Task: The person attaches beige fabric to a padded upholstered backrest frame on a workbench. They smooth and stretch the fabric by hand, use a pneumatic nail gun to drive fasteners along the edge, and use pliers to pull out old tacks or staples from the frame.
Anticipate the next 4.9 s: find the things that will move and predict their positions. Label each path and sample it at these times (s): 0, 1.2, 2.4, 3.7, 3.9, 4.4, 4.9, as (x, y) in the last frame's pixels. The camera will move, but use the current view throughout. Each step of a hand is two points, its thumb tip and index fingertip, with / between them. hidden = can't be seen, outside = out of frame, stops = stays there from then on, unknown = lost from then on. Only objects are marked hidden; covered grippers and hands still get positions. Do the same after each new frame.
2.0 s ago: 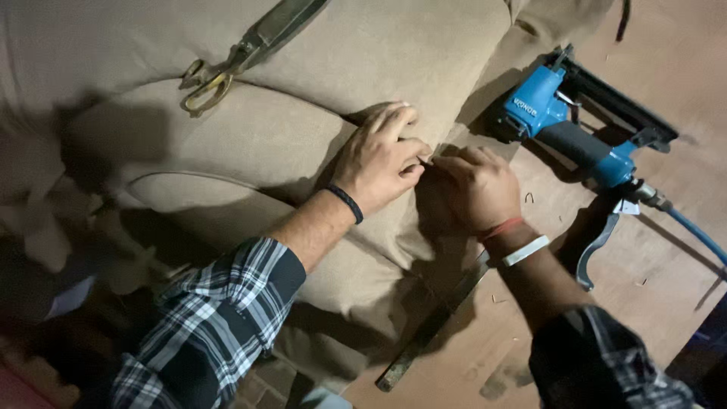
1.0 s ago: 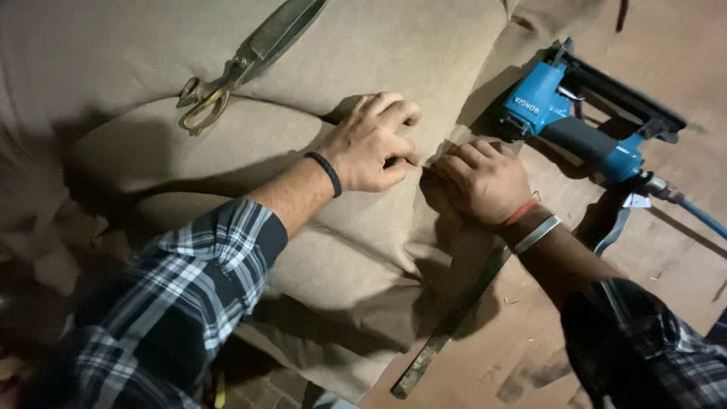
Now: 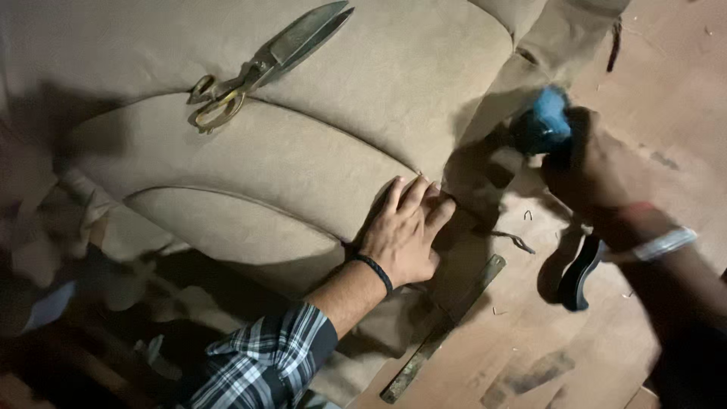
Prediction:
blue pneumatic nail gun: (552, 131) (478, 187) (613, 196) stops
black-handled staple remover pliers: (582, 270) (582, 270) (582, 270) (582, 270) (582, 270) (536, 333) (530, 363)
left hand: (427, 251)/(444, 198) (417, 258)/(425, 222) (433, 91)/(425, 20) (484, 64)/outside (473, 77)/(494, 18) (391, 230)/(400, 178) (415, 306)/(400, 249)
right hand: (547, 165)/(571, 132) (491, 223)/(511, 213) (489, 91)/(527, 67) (457, 200)/(482, 171) (485, 298)/(497, 271) (507, 342)/(537, 313) (515, 351)/(528, 321)

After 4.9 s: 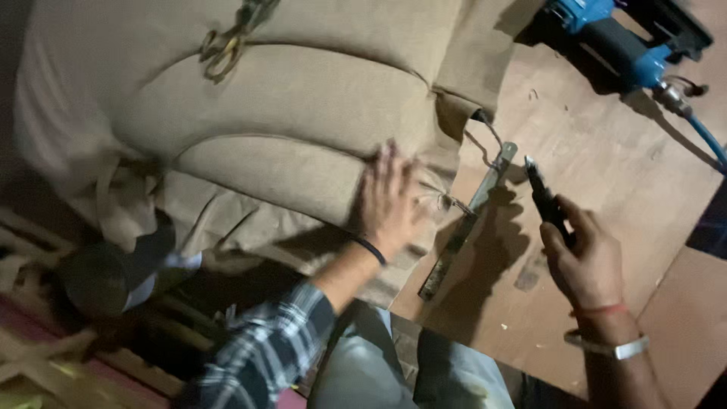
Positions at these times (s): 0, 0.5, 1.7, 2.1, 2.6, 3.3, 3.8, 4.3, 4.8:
black-handled staple remover pliers: (548, 207) (515, 225) (477, 220) (467, 225) (477, 222) (490, 208) (466, 188) stops
left hand: (439, 207)/(416, 154) (447, 204)/(452, 180) (438, 200)/(442, 192) (422, 174)/(422, 115) (271, 139)/(271, 134) (315, 177)/(301, 139) (285, 177)/(273, 148) (289, 171)/(281, 167) (264, 142)/(255, 108)
right hand: (545, 228)/(557, 199) (518, 247)/(523, 221) (478, 235)/(486, 221) (469, 240)/(478, 235) (479, 241)/(488, 227) (479, 229)/(504, 209) (349, 213)/(345, 163) (292, 180)/(290, 166) (328, 171)/(328, 131)

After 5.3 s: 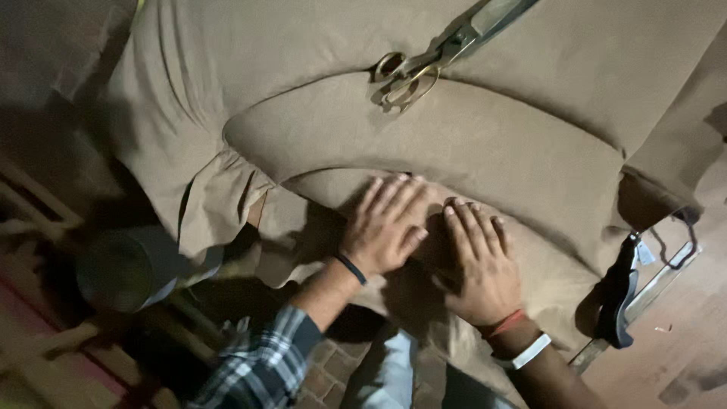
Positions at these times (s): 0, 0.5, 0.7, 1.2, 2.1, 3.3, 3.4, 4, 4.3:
left hand: (423, 225)/(428, 187) (419, 183)/(416, 177) (417, 181)/(416, 177) (334, 169)/(339, 167) (422, 198)/(418, 180) (326, 162)/(295, 118) (328, 162)/(291, 123) (512, 254)/(519, 193) (574, 275)/(605, 233)
right hand: (442, 272)/(447, 205) (427, 227)/(447, 177) (434, 217)/(453, 171) (445, 217)/(462, 171) (504, 248)/(521, 224) (500, 243)/(520, 228) (501, 243)/(518, 227) (522, 273)/(540, 246) (588, 320)/(627, 301)

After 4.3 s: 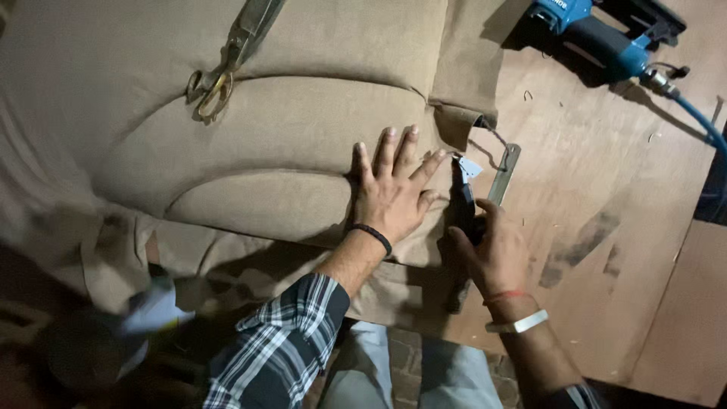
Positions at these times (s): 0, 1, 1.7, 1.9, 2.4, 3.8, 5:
black-handled staple remover pliers: (468, 204) (480, 239) (470, 235) (472, 237) (493, 220) (475, 211) (485, 208)
left hand: (434, 194)/(438, 149) (435, 192)/(434, 150) (435, 195)/(438, 156) (431, 191)/(436, 152) (422, 185)/(427, 146) (425, 184)/(430, 145) (420, 176)/(424, 136)
right hand: (458, 229)/(482, 201) (483, 256)/(491, 234) (475, 254)/(483, 249) (473, 255)/(485, 247) (498, 233)/(493, 216) (494, 225)/(495, 219) (491, 223)/(492, 205)

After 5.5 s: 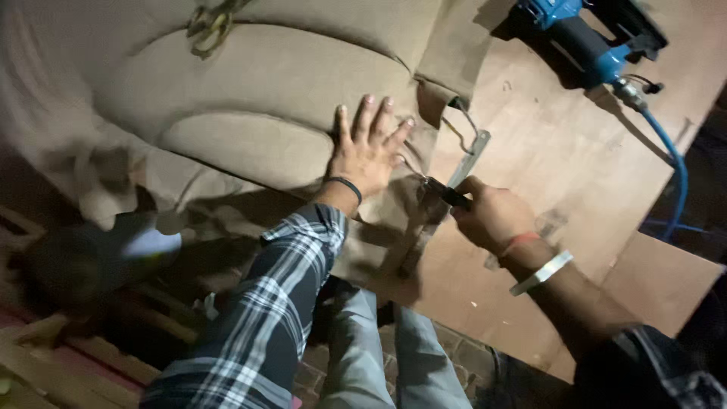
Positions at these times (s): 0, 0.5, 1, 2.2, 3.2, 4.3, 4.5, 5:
black-handled staple remover pliers: (453, 197) (443, 195) (448, 200) (430, 214) (426, 207) (436, 203) stops
right hand: (455, 209)/(459, 194) (449, 209)/(457, 198) (453, 220)/(456, 196) (428, 231)/(440, 209) (429, 224)/(441, 205) (443, 221)/(452, 208) stops

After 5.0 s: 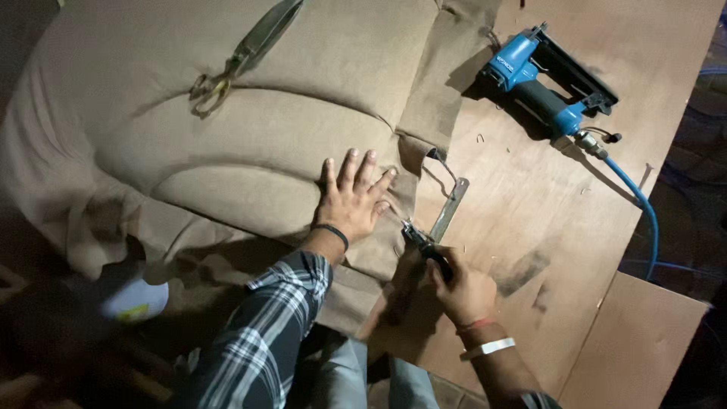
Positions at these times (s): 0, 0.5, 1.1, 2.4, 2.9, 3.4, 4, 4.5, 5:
black-handled staple remover pliers: (431, 252) (496, 244) (496, 253) stops
left hand: (387, 203)/(393, 169) (386, 207)/(393, 172) (401, 211)/(406, 176) unknown
right hand: (432, 265)/(439, 253) (480, 262)/(500, 244) (412, 220)/(418, 204) (338, 183)/(357, 158) (418, 269)/(424, 263) (420, 242)/(423, 244) (421, 251)/(423, 253) (408, 247)/(415, 245) (415, 240)/(420, 241)

